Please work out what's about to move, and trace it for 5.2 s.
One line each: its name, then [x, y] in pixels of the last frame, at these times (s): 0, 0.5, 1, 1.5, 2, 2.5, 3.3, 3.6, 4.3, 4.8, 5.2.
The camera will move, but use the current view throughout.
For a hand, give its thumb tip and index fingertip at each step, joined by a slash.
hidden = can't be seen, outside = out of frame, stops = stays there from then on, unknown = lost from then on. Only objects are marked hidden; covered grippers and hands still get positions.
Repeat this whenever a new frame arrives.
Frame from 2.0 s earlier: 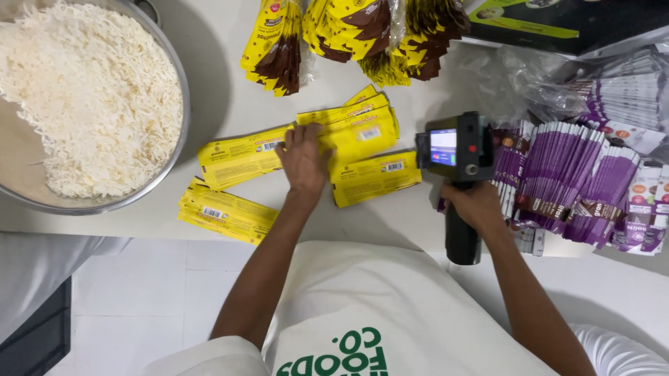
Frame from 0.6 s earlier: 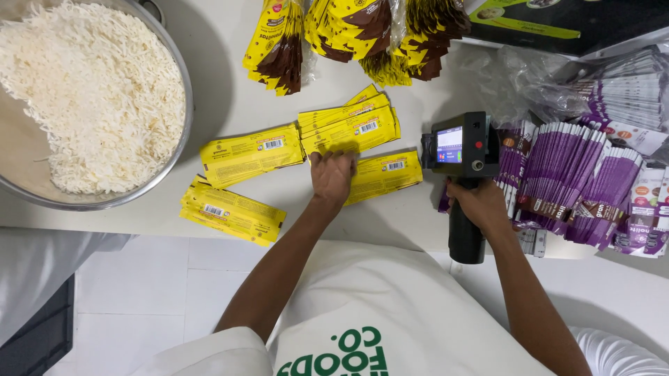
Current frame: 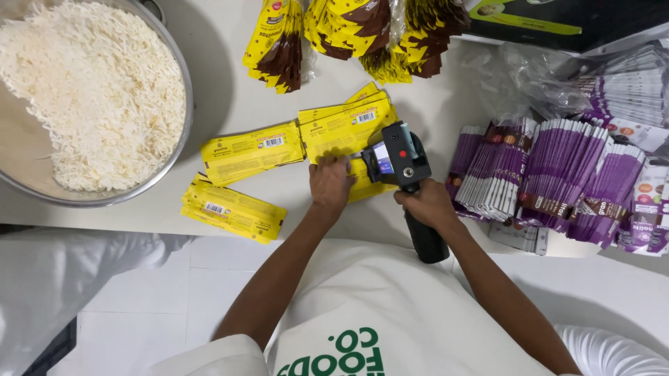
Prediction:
black handheld inkjet printer: [406, 167] [443, 159] [429, 160] [403, 166] [439, 159] [433, 160] [451, 155] [403, 165] [465, 157] [469, 164] [479, 172]
yellow wrapper: [366, 180] [351, 126] [350, 123] hidden hidden hidden hidden hidden hidden hidden hidden
yellow wrapper: hidden hidden hidden [365, 180] [355, 131] [350, 129] hidden hidden hidden hidden hidden
yellow wrapper: hidden hidden hidden hidden hidden [376, 176] [373, 164] [351, 131] hidden hidden hidden
yellow wrapper: hidden hidden hidden hidden hidden hidden hidden hidden [377, 173] [362, 132] [359, 117]
left hand: [354, 179]/[348, 172] [341, 151]/[333, 135] [354, 173]/[349, 168] [354, 175]/[350, 167] [334, 144]/[330, 132] [358, 177]/[355, 172] [349, 159]/[346, 158] [356, 173]/[350, 161] [350, 170]/[352, 165] [339, 141]/[333, 119] [374, 144]/[360, 100]
right hand: [395, 198]/[403, 201] [421, 191]/[431, 202] [412, 190]/[425, 188] [395, 195]/[402, 199] [421, 187]/[430, 199] [417, 190]/[430, 193] [430, 185]/[443, 191] [394, 193]/[405, 198] [438, 181]/[452, 186] [442, 188]/[460, 196] [449, 199]/[468, 201]

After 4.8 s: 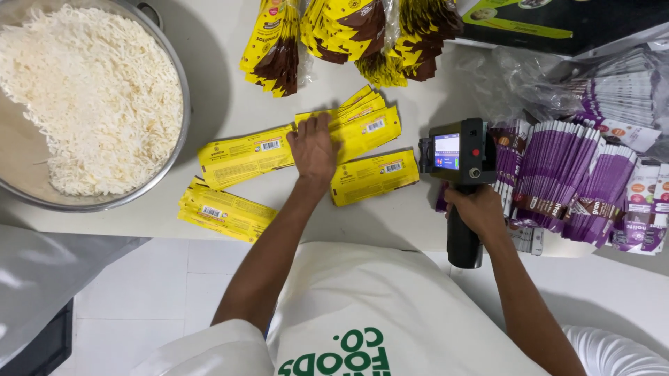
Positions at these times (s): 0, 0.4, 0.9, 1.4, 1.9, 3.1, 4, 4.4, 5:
black handheld inkjet printer: [463, 165] [473, 173] [458, 186] [411, 199] [445, 190] [398, 201] [437, 195] [398, 200] [416, 198]
yellow wrapper: [358, 135] [354, 120] [352, 136] [352, 136] [352, 136] hidden hidden hidden hidden
yellow wrapper: [374, 176] [374, 176] [377, 202] [366, 208] [375, 202] [338, 159] hidden hidden hidden
left hand: [335, 144]/[329, 122] [369, 146]/[355, 103] [369, 225]/[373, 183] [351, 205]/[346, 196] [349, 199]/[345, 195] [349, 209]/[345, 200] [345, 199]/[343, 195] [354, 206]/[351, 191] [349, 197]/[345, 187]
right hand: [437, 190]/[455, 198] [444, 201]/[462, 202] [432, 207]/[443, 219] [397, 232]/[408, 234] [423, 219]/[433, 227] [386, 231]/[400, 235] [412, 221]/[425, 232] [384, 230]/[398, 231] [399, 228]/[408, 238]

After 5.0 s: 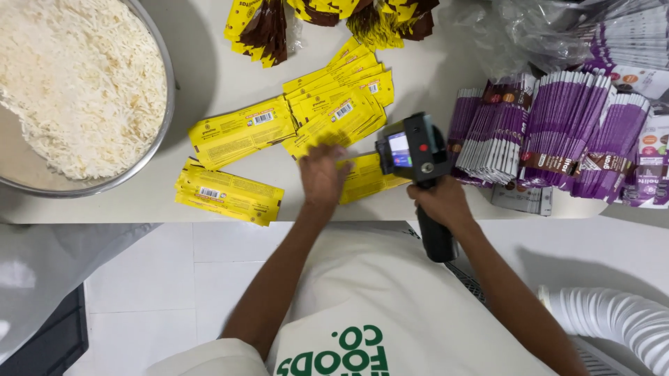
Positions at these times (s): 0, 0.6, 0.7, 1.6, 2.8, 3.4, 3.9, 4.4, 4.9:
black handheld inkjet printer: [419, 160] [447, 156] [426, 159] [401, 161] [461, 156] [462, 151] [467, 153] [468, 159] [447, 158]
yellow wrapper: [368, 175] [349, 139] [328, 125] hidden hidden hidden hidden hidden hidden
yellow wrapper: hidden hidden hidden hidden [374, 169] [339, 133] [339, 133] [339, 133] hidden
left hand: [349, 166]/[344, 155] [322, 153]/[311, 141] [335, 157]/[325, 148] [354, 173]/[351, 159] [346, 168]/[343, 166] unknown
right hand: [404, 192]/[414, 202] [427, 186]/[436, 195] [407, 192]/[416, 199] [389, 194]/[401, 194] [434, 184]/[441, 195] [442, 180]/[444, 191] [437, 179]/[448, 192] [435, 181]/[455, 190] [424, 189]/[433, 199]

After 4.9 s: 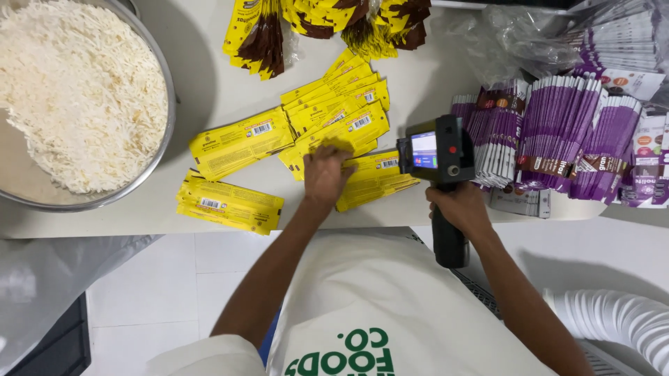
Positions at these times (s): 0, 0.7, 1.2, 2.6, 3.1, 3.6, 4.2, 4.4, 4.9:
black handheld inkjet printer: [442, 163] [442, 152] [398, 165] [409, 170] [453, 160] [411, 164] [402, 172] [430, 162] [406, 170]
yellow wrapper: [374, 175] [368, 165] [334, 135] hidden hidden hidden hidden hidden hidden
yellow wrapper: hidden hidden hidden [366, 183] [360, 152] [332, 124] [332, 124] [332, 124] hidden
left hand: [351, 165]/[350, 154] [338, 163]/[338, 160] [352, 179]/[348, 166] [352, 181]/[347, 171] [337, 166]/[331, 163] [351, 180]/[346, 176] stops
right hand: [421, 194]/[430, 204] [415, 187]/[427, 193] [388, 199]/[399, 198] [400, 199]/[410, 206] [422, 187]/[437, 197] [400, 196]/[414, 201] [396, 203]/[407, 203] [418, 192]/[430, 198] [397, 200]/[410, 206]

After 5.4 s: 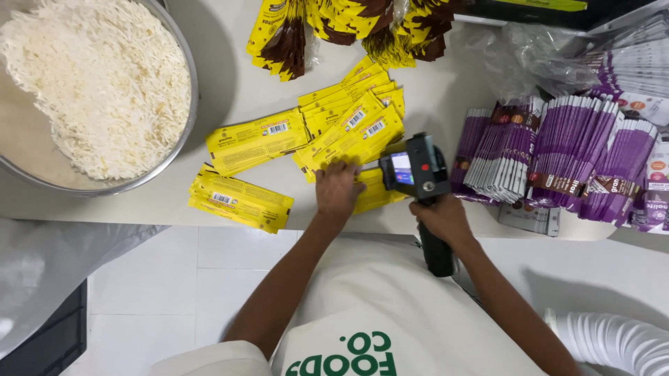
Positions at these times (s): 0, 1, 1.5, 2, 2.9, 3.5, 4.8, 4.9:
black handheld inkjet printer: [420, 178] [432, 168] [470, 165] [470, 167] [479, 172] [407, 176] [448, 170] [429, 172]
yellow wrapper: hidden hidden hidden hidden hidden [371, 190] [352, 138] [343, 131]
left hand: [361, 183]/[355, 173] [362, 182]/[358, 173] [362, 182]/[359, 177] [363, 181]/[359, 176] [359, 121]/[354, 81] [362, 188]/[357, 178] [341, 161]/[335, 154] [357, 176]/[352, 167]
right hand: [408, 206]/[419, 211] [415, 201]/[428, 207] [446, 192]/[456, 208] [445, 190]/[456, 208] [450, 193]/[463, 210] [399, 207]/[411, 210] [428, 199]/[437, 210] [412, 204]/[424, 208]

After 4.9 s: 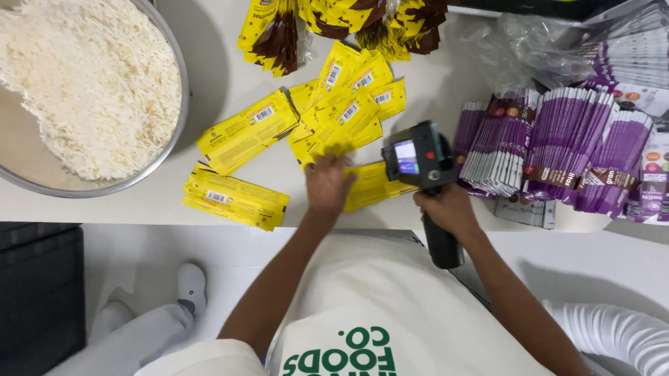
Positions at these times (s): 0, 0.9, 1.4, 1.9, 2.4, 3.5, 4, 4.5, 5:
black handheld inkjet printer: [424, 167] [421, 168] [446, 160] [461, 164] [451, 167] [443, 167] [418, 163] [464, 162] [406, 167]
yellow wrapper: hidden hidden [379, 180] [379, 180] [350, 131] hidden hidden hidden hidden
yellow wrapper: hidden hidden hidden hidden [378, 180] [349, 134] [347, 135] hidden hidden
yellow wrapper: hidden hidden hidden hidden hidden [374, 181] [374, 181] [362, 146] [342, 135]
left hand: [353, 172]/[347, 163] [351, 174]/[346, 166] [353, 183]/[350, 174] [352, 183]/[351, 173] [332, 151]/[329, 144] [333, 156]/[328, 146] [352, 180]/[348, 173] [335, 159]/[330, 153] [351, 183]/[346, 173]
right hand: [408, 199]/[420, 203] [406, 199]/[417, 206] [426, 192]/[439, 201] [441, 188]/[450, 201] [428, 192]/[440, 205] [423, 196]/[434, 202] [406, 196]/[419, 197] [435, 191]/[447, 202] [397, 198]/[409, 198]

